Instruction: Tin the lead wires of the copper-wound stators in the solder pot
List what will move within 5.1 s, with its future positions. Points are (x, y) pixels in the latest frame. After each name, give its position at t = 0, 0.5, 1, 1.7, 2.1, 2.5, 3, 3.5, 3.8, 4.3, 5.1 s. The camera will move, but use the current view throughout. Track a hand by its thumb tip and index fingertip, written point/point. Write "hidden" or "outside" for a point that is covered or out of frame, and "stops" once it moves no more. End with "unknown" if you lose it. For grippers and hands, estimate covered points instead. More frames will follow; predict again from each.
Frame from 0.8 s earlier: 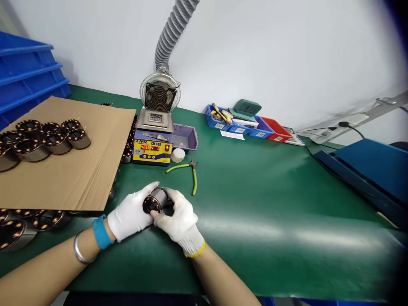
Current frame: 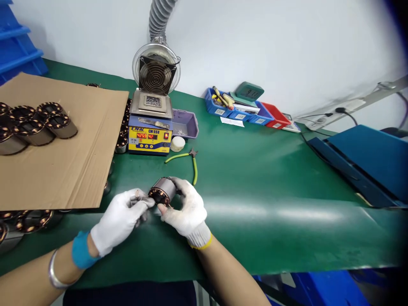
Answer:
copper-wound stator: (163, 192) (168, 193) (170, 193) (164, 72) (149, 81) (149, 81) (142, 117) (125, 203) (157, 104) (160, 92) (160, 92)
left hand: (152, 202)/(146, 210) (150, 197)/(143, 199) (146, 199)/(136, 207) (150, 218)/(149, 220) (148, 223)/(149, 221) (148, 222)/(149, 216) (140, 197)/(132, 172) (142, 205)/(139, 175) (146, 205)/(140, 179) (145, 210)/(146, 187) (146, 211)/(148, 189)
right hand: (160, 205)/(168, 179) (161, 206)/(170, 180) (163, 203)/(172, 179) (162, 90)/(172, 69) (149, 96)/(155, 78) (149, 96)/(156, 79) (145, 120)/(155, 114) unknown

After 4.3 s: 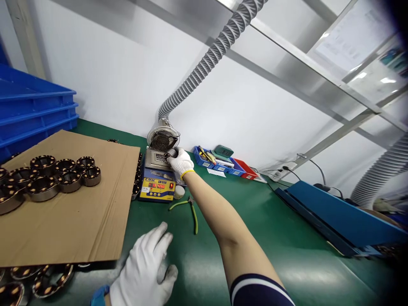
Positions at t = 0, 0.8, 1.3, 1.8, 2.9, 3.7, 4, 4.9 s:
copper-wound stator: (171, 154) (171, 153) (171, 153) hidden (223, 229) stops
copper-wound stator: (91, 176) (91, 176) (91, 176) (91, 176) (151, 238) (169, 233) (168, 233) (165, 230)
left hand: (166, 260)/(169, 234) (166, 262)/(169, 236) (166, 261)/(170, 236) (164, 249)/(164, 226) unknown

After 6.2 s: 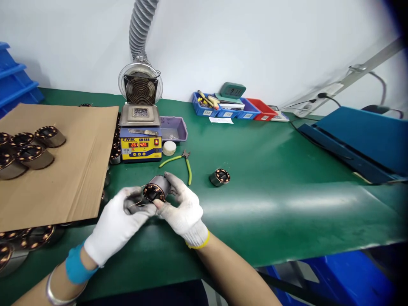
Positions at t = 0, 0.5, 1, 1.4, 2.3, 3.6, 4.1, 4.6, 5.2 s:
copper-wound stator: (156, 190) (156, 185) (137, 90) (130, 97) (119, 119) (145, 103) (141, 96) (152, 99) (145, 106)
left hand: (152, 206)/(141, 200) (126, 194)/(125, 184) (139, 209)/(136, 198) (139, 211)/(139, 201) (136, 200)/(127, 180) (147, 207)/(133, 181) (151, 210)/(140, 184) (154, 213)/(144, 186) (155, 217)/(148, 188)
right hand: (154, 203)/(164, 175) (154, 199)/(165, 171) (146, 108)/(143, 79) (139, 110)/(132, 90) (123, 128)/(132, 101) (150, 120)/(150, 95) (148, 105)/(143, 92) (148, 95)/(156, 96) (144, 112)/(150, 101)

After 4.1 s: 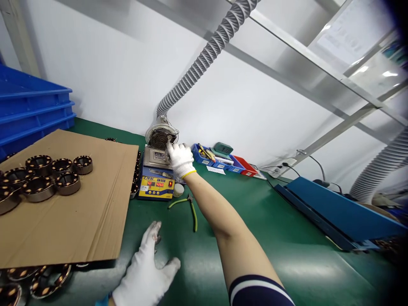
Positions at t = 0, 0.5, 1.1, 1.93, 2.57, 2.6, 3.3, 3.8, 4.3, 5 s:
copper-wound stator: (171, 147) (178, 151) (170, 153) (170, 152) (168, 152) (168, 153) (176, 148) (256, 227) (237, 235) (237, 235)
copper-wound stator: (68, 184) (68, 184) (68, 184) (68, 184) (68, 184) (68, 184) (68, 184) (66, 183) (65, 182) (157, 240)
left hand: (170, 255)/(156, 224) (170, 260)/(159, 226) (173, 266)/(163, 229) (173, 265)/(160, 229) (172, 262)/(160, 228) (172, 263)/(160, 228) (172, 260)/(158, 227) (171, 252)/(163, 217) (83, 193)/(66, 178) (167, 247)/(161, 237)
right hand: (172, 153)/(169, 143) (175, 147)/(177, 147) (167, 156)/(171, 148) (167, 156)/(172, 147) (166, 156)/(170, 147) (166, 156)/(170, 147) (172, 152)/(177, 145) (255, 222)/(243, 217) unknown

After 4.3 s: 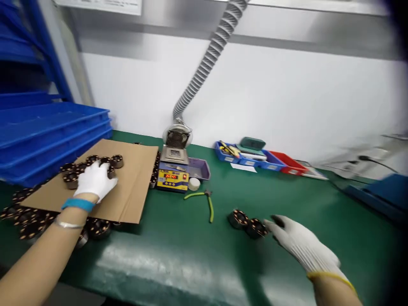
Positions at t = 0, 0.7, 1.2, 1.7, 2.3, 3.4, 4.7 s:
copper-wound stator: (108, 172) (172, 215) (178, 224) (192, 212) (188, 209) (192, 151) (181, 139)
left hand: (118, 176)/(109, 167) (174, 217)/(170, 209) (176, 228)/(180, 205) (168, 207)/(166, 205) (166, 207)/(158, 214) (182, 232)/(179, 212) (177, 224)/(170, 200)

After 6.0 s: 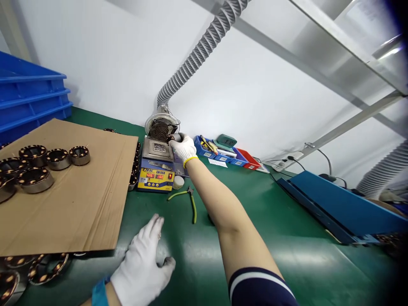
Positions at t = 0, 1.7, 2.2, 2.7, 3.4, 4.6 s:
copper-wound stator: (175, 139) hidden hidden (247, 231) stops
copper-wound stator: (36, 179) (36, 179) (32, 178) (27, 177) (159, 238) (168, 221)
left hand: (164, 253)/(162, 219) (163, 248)/(161, 216) (166, 242)/(161, 207) (56, 182)/(37, 172) (176, 249)/(170, 223) (172, 241)/(164, 226)

